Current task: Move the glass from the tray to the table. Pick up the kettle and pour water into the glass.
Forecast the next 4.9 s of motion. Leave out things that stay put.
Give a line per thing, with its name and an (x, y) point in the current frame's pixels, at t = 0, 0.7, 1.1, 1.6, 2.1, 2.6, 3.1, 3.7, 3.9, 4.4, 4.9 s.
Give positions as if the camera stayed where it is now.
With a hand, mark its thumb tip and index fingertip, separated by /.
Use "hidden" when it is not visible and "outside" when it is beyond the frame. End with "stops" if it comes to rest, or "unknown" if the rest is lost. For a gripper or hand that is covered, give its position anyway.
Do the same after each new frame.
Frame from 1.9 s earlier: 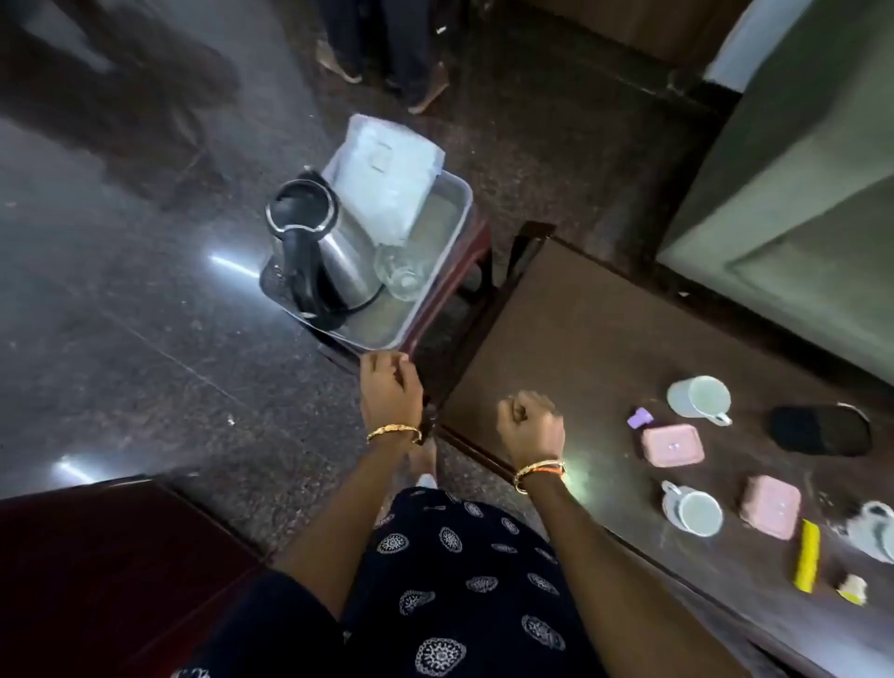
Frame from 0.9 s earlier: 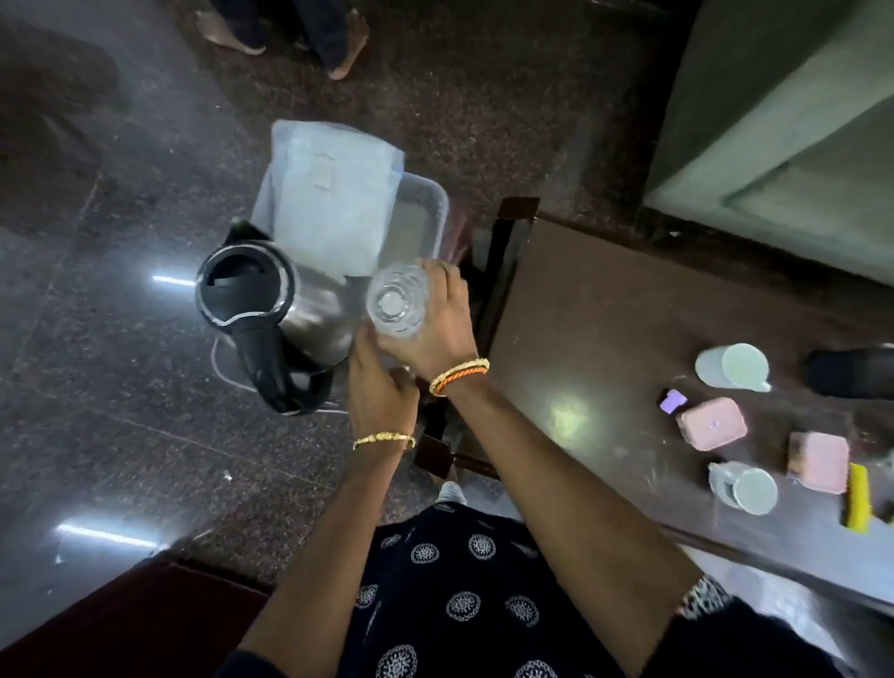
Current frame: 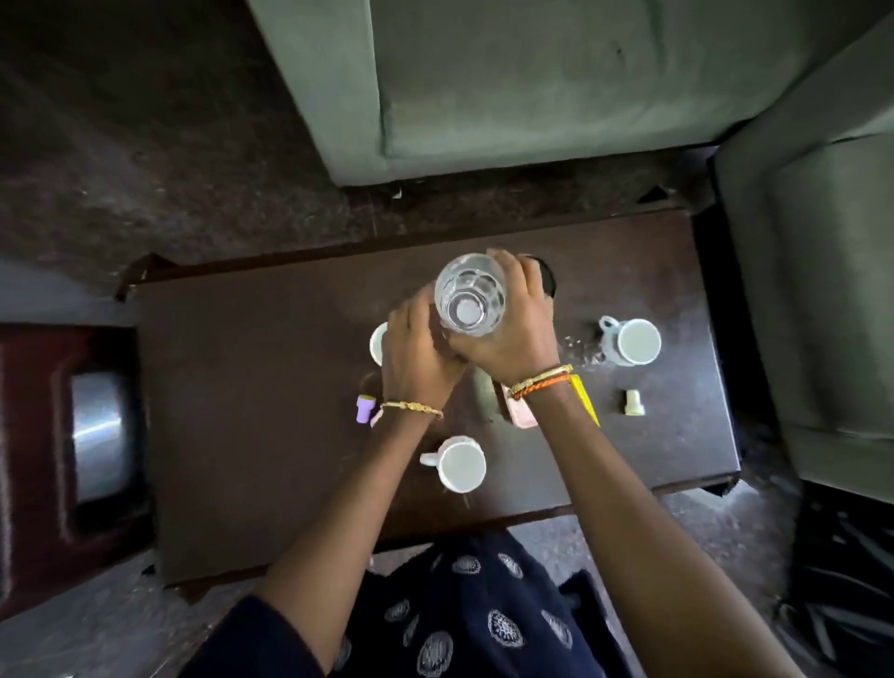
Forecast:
clear drinking glass: (471, 295) (427, 299) (429, 306) stops
steel kettle with black handle: outside outside outside outside outside outside outside outside (42, 482) (392, 403) (516, 398)
white cup: (386, 344) (379, 350) (373, 352) stops
left hand: (468, 338)/(438, 290) (409, 355)/(376, 326) (401, 355)/(372, 325) (231, 423)/(234, 407) outside outside outside outside outside (300, 409)/(342, 421) (447, 389)/(478, 401)
right hand: (444, 335)/(486, 255) (414, 321)/(436, 260) (404, 328)/(439, 267) (262, 381)/(282, 404) outside outside outside outside outside/(40, 580) (401, 449)/(440, 503) (551, 371)/(577, 440)

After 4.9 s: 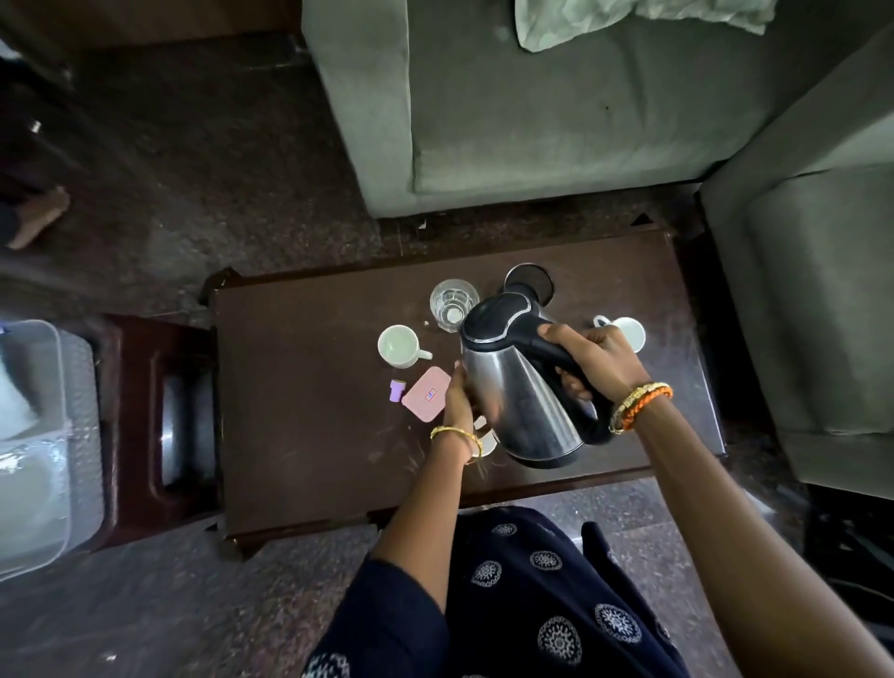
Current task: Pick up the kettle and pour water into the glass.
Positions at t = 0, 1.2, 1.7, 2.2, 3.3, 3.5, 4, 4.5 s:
steel kettle with black handle: (521, 377) (533, 354) (542, 353) (542, 357) (534, 361) (537, 360) (533, 358) (530, 362)
right hand: (539, 323)/(559, 377) (501, 261)/(520, 298) (502, 254)/(520, 288) (500, 257)/(522, 293) (489, 241)/(521, 286) (494, 243)/(525, 287) (496, 238)/(527, 271) (534, 270)/(545, 322)

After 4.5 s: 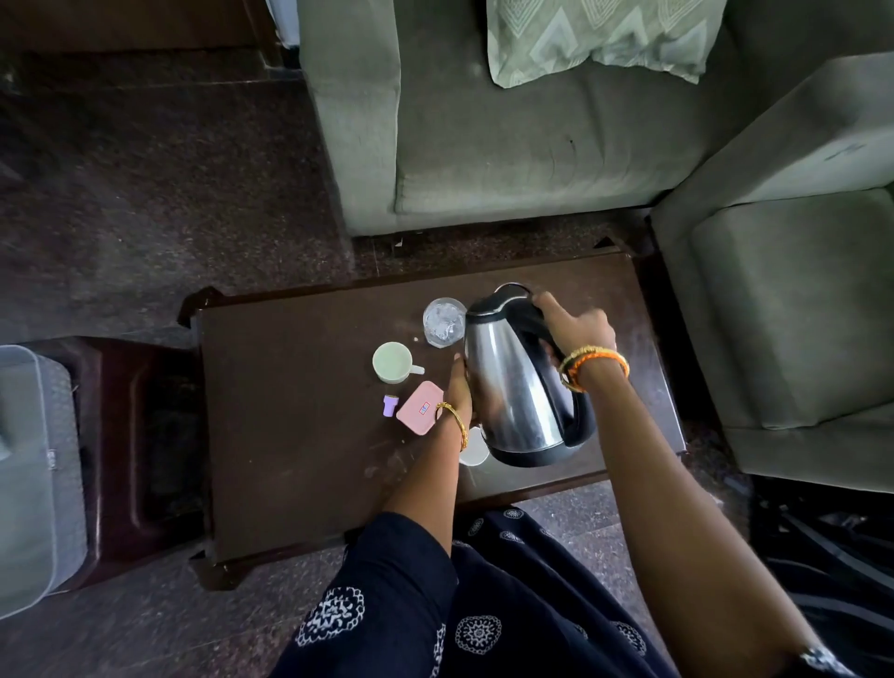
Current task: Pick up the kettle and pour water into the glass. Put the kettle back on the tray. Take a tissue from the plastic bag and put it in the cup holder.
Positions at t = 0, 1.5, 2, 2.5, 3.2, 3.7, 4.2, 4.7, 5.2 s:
steel kettle with black handle: (520, 375) (130, 505) outside outside outside outside outside stops
left hand: (461, 349)/(495, 371) (24, 608)/(26, 612) outside outside unknown
right hand: (535, 293)/(543, 338) (88, 570)/(112, 635) unknown

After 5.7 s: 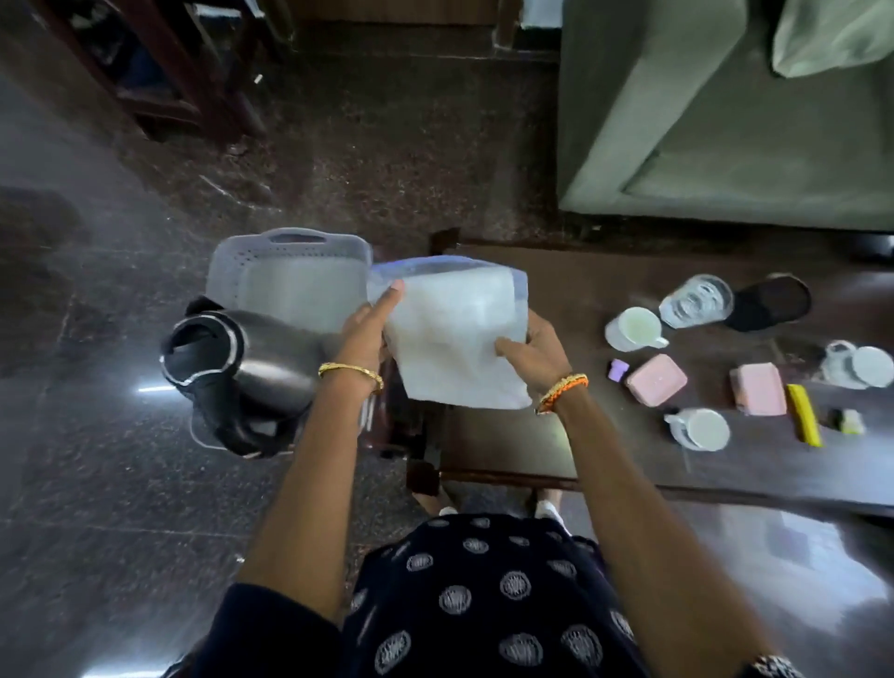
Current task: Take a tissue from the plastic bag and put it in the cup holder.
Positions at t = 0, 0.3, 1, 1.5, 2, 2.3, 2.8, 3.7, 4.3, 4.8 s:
clear zip bag of tissues: (454, 333) (607, 414) (768, 452) (791, 437) (838, 427) (857, 418) (887, 422) (856, 415) (809, 411) (627, 414)
white tissue: hidden hidden hidden hidden hidden hidden hidden outside (849, 413) (789, 377)
left hand: (405, 286)/(411, 300) (565, 362)/(579, 383) (797, 469)/(788, 460) (750, 415)/(758, 419) (785, 408)/(784, 419) (839, 386)/(812, 411) (846, 390)/(855, 426) (821, 402)/(834, 425) (812, 403)/(829, 426) (658, 408)/(650, 418)
right hand: (498, 344)/(487, 327) (645, 422)/(634, 407) (773, 427)/(763, 410) (808, 434)/(819, 437) (863, 431)/(881, 424) outside/(890, 405) outside outside (872, 395)/(861, 379) (842, 359)/(828, 347)

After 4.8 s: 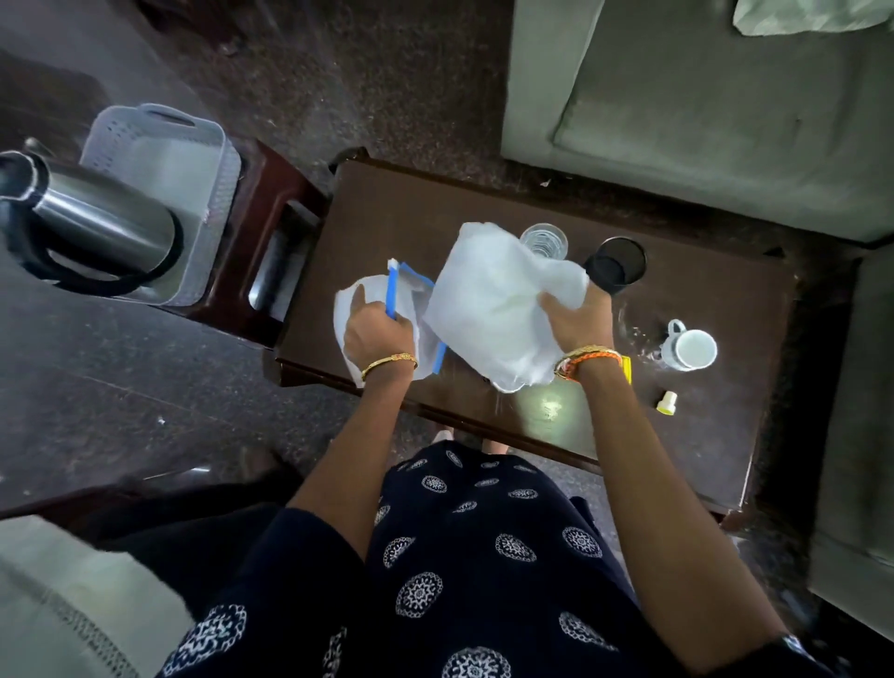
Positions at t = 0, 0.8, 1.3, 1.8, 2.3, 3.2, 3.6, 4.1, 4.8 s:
clear zip bag of tissues: (384, 322) (367, 330) stops
white tissue: (500, 305) (487, 284) (492, 295) (521, 313) (538, 319) (551, 341) (585, 314) (652, 262) (657, 237)
left hand: (391, 315)/(387, 324) (422, 269)/(424, 286) (484, 309)/(478, 293) (513, 293)/(513, 292) (536, 306)/(540, 298) (539, 322)/(540, 316) (572, 316)/(565, 308) (609, 250)/(608, 253) (625, 249)/(615, 250)
right hand: (543, 294)/(547, 284) (508, 301)/(524, 295) (554, 301)/(537, 299) (562, 296)/(567, 302) (585, 295)/(592, 297) (581, 325)/(572, 324) (595, 329)/(597, 324) (654, 279)/(658, 278) (650, 260)/(655, 252)

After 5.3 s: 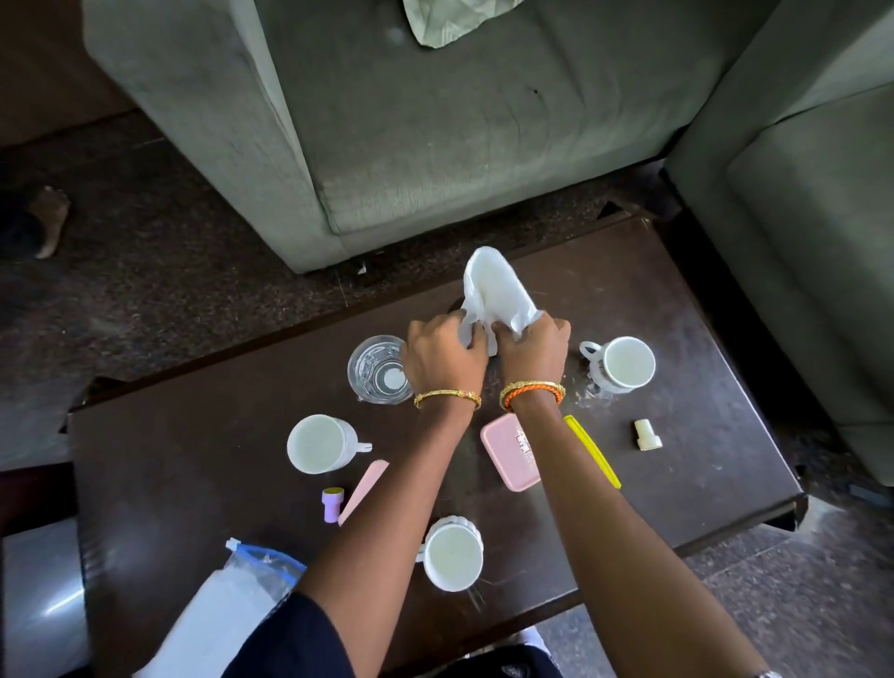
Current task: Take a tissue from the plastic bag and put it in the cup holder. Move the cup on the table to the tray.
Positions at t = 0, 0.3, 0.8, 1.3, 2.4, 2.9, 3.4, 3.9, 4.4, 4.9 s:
white tissue: (496, 294) (498, 295) (474, 309) (487, 308) (480, 314) stops
white cup: (453, 554) (453, 554) (453, 554) (453, 554) (453, 554) (453, 552) (460, 521) (488, 517) (474, 482) (456, 481)
white cup: (622, 365) (622, 365) (622, 365) (622, 365) (622, 365) (622, 365) (622, 365) (622, 365) (606, 376) (590, 387)
left hand: (474, 319)/(467, 319) (489, 320)/(467, 319) (469, 327)/(446, 332) (471, 331)/(460, 335) (432, 479)/(428, 457) (421, 565)/(405, 545) (423, 542)/(420, 523) (461, 543)/(465, 546) (459, 504)/(467, 512) (437, 514)/(446, 513)
right hand: (498, 321)/(512, 321) (513, 307)/(520, 306) (502, 321)/(507, 315) (503, 324)/(508, 304) (507, 458)/(504, 456) (463, 564)/(481, 548) (486, 518)/(489, 499) (511, 513)/(507, 494) unknown

